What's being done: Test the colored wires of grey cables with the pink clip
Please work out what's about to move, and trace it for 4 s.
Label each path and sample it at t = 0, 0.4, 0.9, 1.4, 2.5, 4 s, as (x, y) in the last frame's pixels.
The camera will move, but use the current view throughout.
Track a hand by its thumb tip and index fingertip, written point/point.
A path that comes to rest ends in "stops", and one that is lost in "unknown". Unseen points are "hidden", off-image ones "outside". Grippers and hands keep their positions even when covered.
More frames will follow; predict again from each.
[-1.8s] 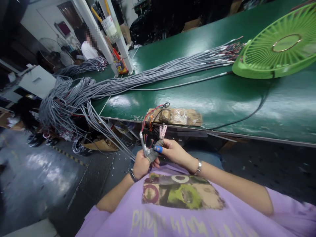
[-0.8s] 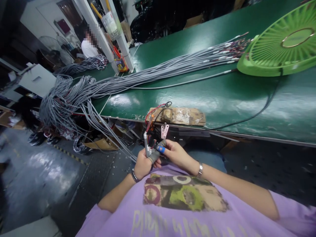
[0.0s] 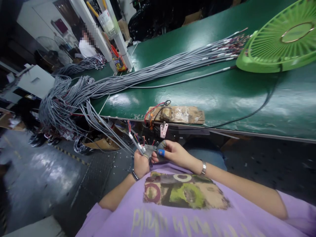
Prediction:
bunch of grey cables with colored wire ends: (142, 151) (144, 152) (145, 152) (147, 151) (150, 148) (147, 147)
left hand: (152, 145)/(152, 152) (155, 148)/(154, 155) (157, 148)/(155, 157) (162, 150)/(157, 156) (166, 148)/(161, 154) (162, 145)/(159, 150)
right hand: (155, 152)/(161, 152) (156, 147)/(160, 148) (156, 147)/(160, 149) (166, 127)/(164, 136) (164, 123)/(160, 132) (163, 125)/(160, 131)

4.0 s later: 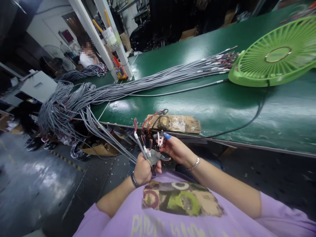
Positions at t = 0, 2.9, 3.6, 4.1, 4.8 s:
left hand: (160, 153)/(158, 158) (161, 150)/(159, 155) (158, 147)/(158, 150) (160, 146)/(159, 151) (160, 152)/(158, 158)

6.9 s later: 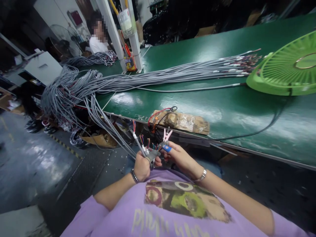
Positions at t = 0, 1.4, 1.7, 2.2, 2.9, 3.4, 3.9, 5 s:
bunch of grey cables with colored wire ends: (145, 153) (145, 152) (143, 152) (145, 153) (146, 153) (149, 154) (146, 153) (150, 147)
left hand: (159, 151)/(156, 154) (160, 151)/(156, 154) (157, 149)/(153, 152) (160, 151)/(156, 155) (160, 153)/(156, 156) (162, 155)/(158, 160) (161, 153)/(156, 156) (166, 149)/(160, 150)
right hand: (160, 146)/(162, 150) (159, 149)/(161, 152) (159, 151)/(162, 152) (157, 149)/(159, 150) (156, 148)/(157, 145) (156, 150)/(158, 146) (159, 143)/(160, 144) (168, 126)/(161, 135)

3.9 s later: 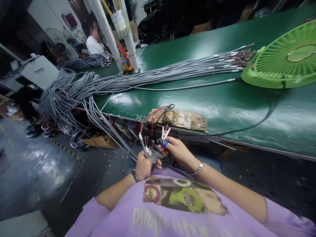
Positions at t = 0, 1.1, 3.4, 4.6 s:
bunch of grey cables with colored wire ends: (147, 153) (150, 146) (148, 148) (149, 150)
left hand: (161, 151)/(156, 155) (165, 147)/(160, 149) (163, 143)/(159, 148) (164, 148)/(161, 154)
right hand: (159, 141)/(160, 142) (167, 125)/(160, 133) unknown

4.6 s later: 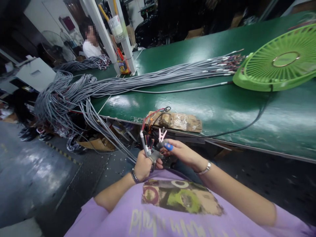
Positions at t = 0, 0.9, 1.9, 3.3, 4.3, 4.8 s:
left hand: (161, 151)/(159, 157) (154, 148)/(154, 153) (156, 148)/(154, 153) (163, 147)/(160, 152) (161, 145)/(160, 150) (158, 147)/(157, 152)
right hand: (163, 147)/(161, 149) (155, 147)/(158, 151) (154, 147)/(158, 150) (166, 128)/(158, 136) (163, 130)/(160, 134) (161, 130)/(158, 135)

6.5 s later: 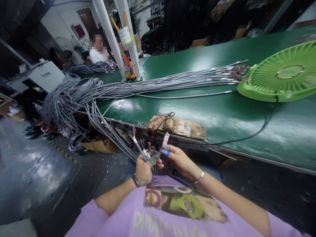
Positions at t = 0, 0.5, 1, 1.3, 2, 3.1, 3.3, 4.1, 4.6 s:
bunch of grey cables with colored wire ends: (146, 157) (142, 158) (144, 154) (145, 154) (144, 154) (154, 161) (151, 160) (149, 159) (147, 159)
left hand: (160, 155)/(157, 158) (159, 161)/(160, 159) (162, 155)/(162, 153) (162, 156)/(163, 155) (157, 151)/(159, 151) (166, 166)/(164, 172) (163, 161)/(162, 169) (163, 158)/(161, 167) (159, 155)/(160, 165)
right hand: (161, 151)/(163, 154) (165, 144)/(165, 146) (168, 135)/(162, 144) (167, 133)/(157, 138) (174, 141)/(170, 145) (158, 159)/(161, 160) (158, 157)/(161, 158) (158, 155)/(160, 157) (159, 154)/(164, 157)

